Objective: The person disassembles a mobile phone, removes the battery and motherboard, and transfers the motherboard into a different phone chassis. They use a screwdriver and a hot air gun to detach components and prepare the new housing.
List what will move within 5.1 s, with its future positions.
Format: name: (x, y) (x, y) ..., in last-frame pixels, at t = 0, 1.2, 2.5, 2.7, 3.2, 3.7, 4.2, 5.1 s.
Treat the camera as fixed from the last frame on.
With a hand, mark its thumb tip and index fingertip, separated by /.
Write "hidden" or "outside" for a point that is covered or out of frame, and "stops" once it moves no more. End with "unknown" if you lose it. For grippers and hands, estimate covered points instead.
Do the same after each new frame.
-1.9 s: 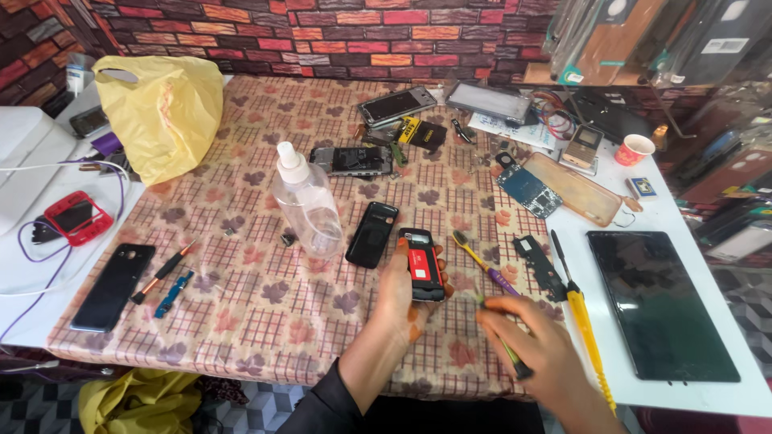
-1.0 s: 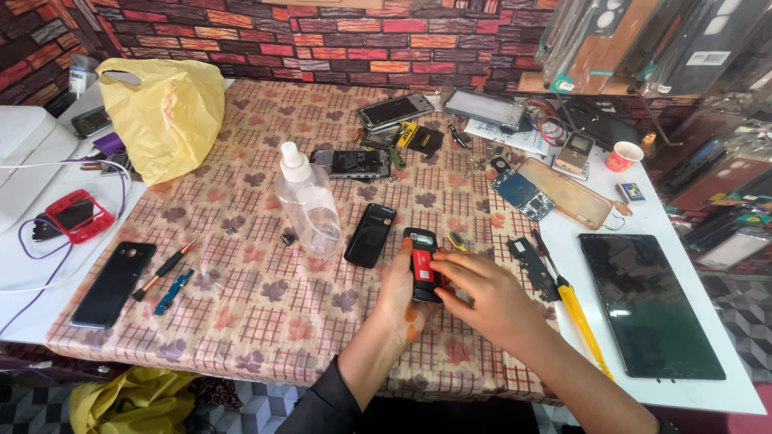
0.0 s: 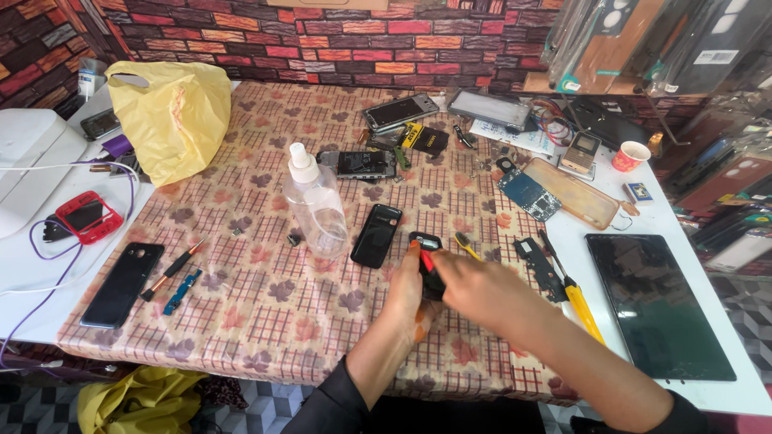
small black phone with exposed green circuit board: (428, 268) (439, 267) (430, 273) (418, 277) (408, 277) (400, 277) (403, 278) (364, 272)
red phone battery: (428, 262) (444, 260) (489, 257) (493, 255) (439, 218) (416, 211) stops
left hand: (414, 247)/(437, 255) (422, 241)/(452, 250) (439, 264)/(412, 219) (425, 269)/(404, 229) (399, 259)/(389, 232) (390, 263)/(378, 233) (395, 263)/(380, 235) (352, 264)/(325, 241)
right hand: (451, 287)/(438, 254) (464, 286)/(450, 256) (517, 253)/(503, 236) (499, 258)/(496, 232) (447, 227)/(453, 216) (419, 234)/(419, 224) (453, 235)/(446, 229) (463, 282)/(459, 280)

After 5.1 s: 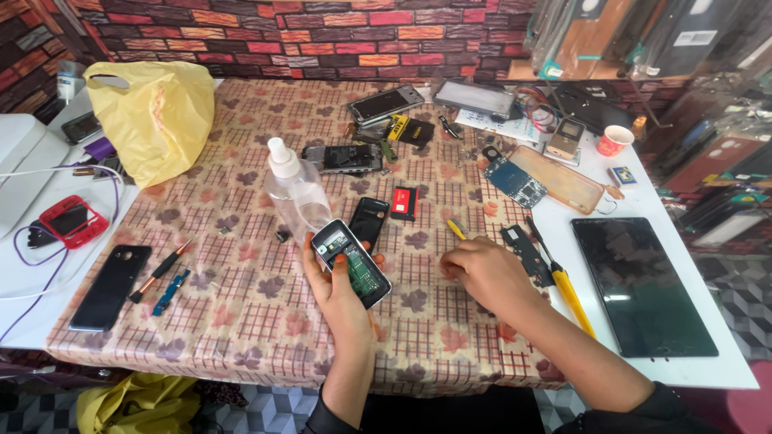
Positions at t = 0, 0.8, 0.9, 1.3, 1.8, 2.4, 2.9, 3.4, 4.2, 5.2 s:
small black phone with exposed green circuit board: (352, 264) (355, 265) (355, 266) (384, 270) (403, 279) (402, 276) (420, 278) stops
left hand: (339, 256)/(311, 235) (341, 255)/(321, 232) (341, 255)/(321, 232) (380, 256)/(358, 228) (403, 276)/(378, 229) (400, 275)/(377, 231) (416, 267)/(394, 232) (417, 274)/(403, 239) (431, 323)/(409, 281) (422, 322)/(416, 302)
right hand: (453, 269)/(448, 267) (433, 262)/(430, 256) (434, 263)/(430, 257) (442, 244)/(443, 240) (472, 197)/(470, 196) (481, 194)/(475, 190) (440, 278)/(436, 254) (441, 281)/(443, 246) (441, 283)/(442, 258) (442, 323)/(440, 301)

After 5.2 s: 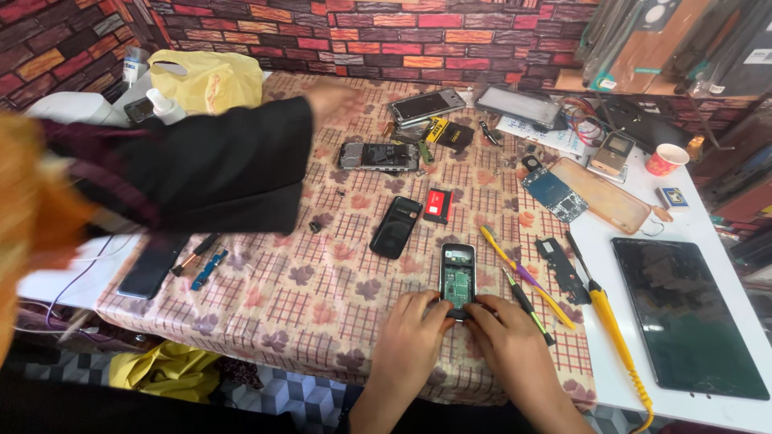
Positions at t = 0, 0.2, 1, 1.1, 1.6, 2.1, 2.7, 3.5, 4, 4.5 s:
small black phone with exposed green circuit board: (457, 281) (457, 280) (469, 283) (476, 279) (446, 287) (457, 289) stops
silver phone chassis with orange flex cable: (426, 106) (426, 106) (303, 57) (277, 67) (282, 296) (299, 300) (322, 294) (330, 291) stops
left hand: (451, 324)/(447, 303) (450, 324)/(447, 305) (457, 321)/(448, 293) (455, 321)/(445, 290) (440, 314)/(429, 269) (449, 310)/(439, 282) (409, 321)/(401, 305) (381, 338)/(386, 315) (376, 340)/(360, 317) (365, 335)/(356, 328)
right hand: (471, 328)/(470, 306) (472, 330)/(471, 309) (482, 324)/(488, 305) (486, 323)/(494, 303) (464, 337)/(460, 315) (464, 333)/(468, 313) stops

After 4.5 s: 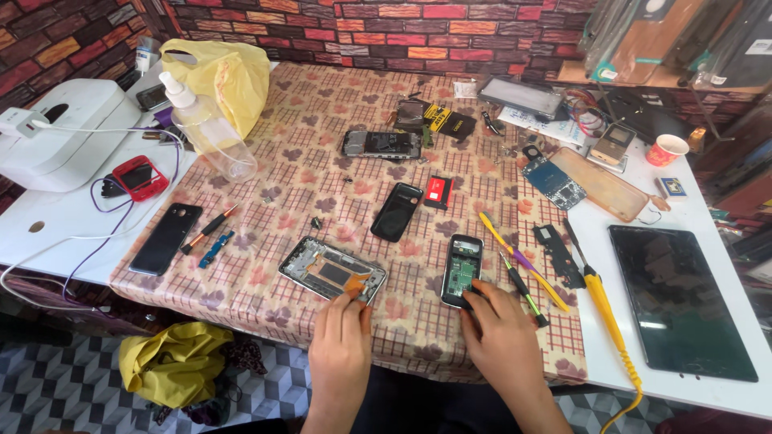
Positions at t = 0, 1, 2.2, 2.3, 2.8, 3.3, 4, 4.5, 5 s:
green and black screwdriver: (522, 289) (522, 289) (522, 289) (522, 289) (522, 289) (522, 289) (522, 289) (520, 280) (508, 270)
silver phone chassis with orange flex cable: (333, 272) (360, 283) (357, 286) (357, 286) (357, 286) (355, 284) stops
left hand: (366, 309)/(357, 303) (380, 330)/(372, 334) (377, 343)/(366, 339) (376, 343)/(367, 337) (371, 339)/(364, 328) (370, 335)/(364, 327) (458, 316)/(443, 280) (473, 313)/(456, 283) (468, 315)/(449, 296)
right hand: (463, 313)/(469, 295) (465, 317)/(468, 301) (388, 307)/(366, 295) (387, 308)/(366, 295) (432, 305)/(430, 285) (468, 316)/(473, 294) (508, 296)/(510, 275) (516, 300)/(531, 281) (513, 288)/(512, 291)

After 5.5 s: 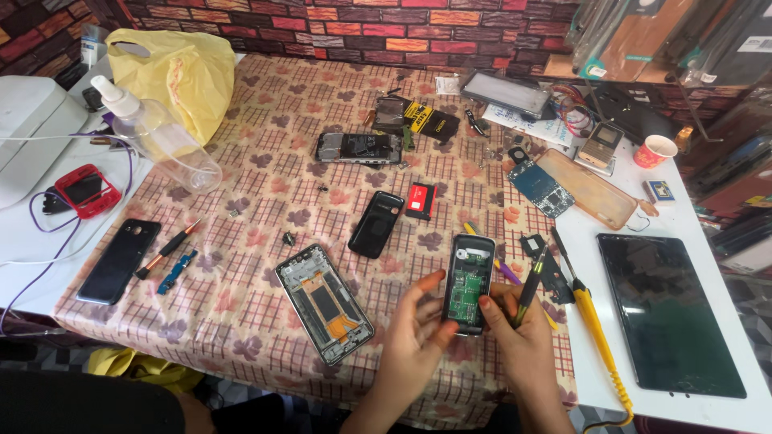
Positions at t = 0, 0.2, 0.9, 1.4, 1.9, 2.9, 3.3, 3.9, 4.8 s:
small black phone with exposed green circuit board: (468, 285) (464, 284) (457, 282) stops
green and black screwdriver: (531, 287) (521, 293) (535, 304) (560, 333) (538, 355) (493, 358) (492, 358) (502, 335) (500, 332)
left hand: (456, 326)/(438, 280) (446, 304)/(448, 280) stops
right hand: (486, 302)/(491, 300) (481, 302)/(484, 292) (529, 321)/(541, 302) (563, 344)/(569, 337) (542, 370)/(552, 354) (490, 374)/(499, 362) (491, 373)/(498, 361) (495, 353)/(509, 339) (496, 349)/(510, 335)

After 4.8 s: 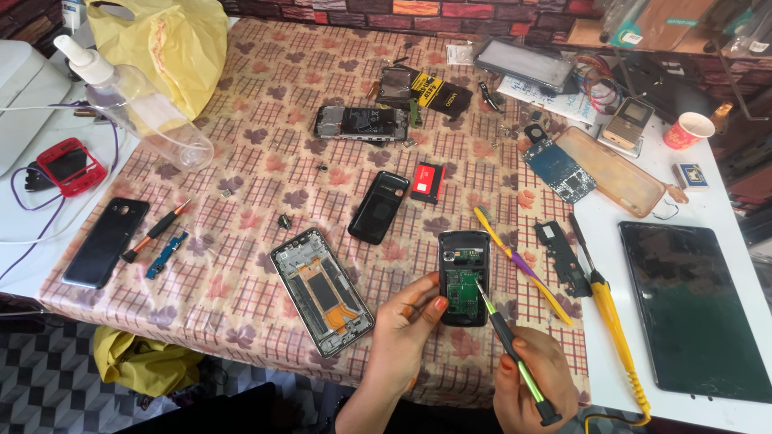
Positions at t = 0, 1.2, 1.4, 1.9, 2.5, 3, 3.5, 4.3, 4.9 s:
small black phone with exposed green circuit board: (463, 278) (469, 286) (467, 293) (447, 310) (429, 298) (423, 291) (430, 297) (437, 294) (429, 284)
green and black screwdriver: (514, 350) (523, 321) (531, 320) (500, 348) (542, 382) (514, 400) (514, 404) (497, 371) (482, 351)
left hand: (444, 302)/(446, 274) (450, 309)/(454, 282) (454, 321)/(454, 292) (417, 300)/(450, 272) (399, 274)/(432, 261) (393, 264)/(445, 269) (406, 263)/(462, 277) (410, 268)/(452, 267) (400, 262)/(439, 260)
right hand: (505, 354)/(521, 339) (511, 321)/(522, 307) (523, 317)/(531, 297) (489, 348)/(498, 331) (544, 389)/(561, 371) (513, 405)/(510, 391) (520, 415)/(527, 393) (483, 376)/(493, 353) (470, 351)/(486, 335)

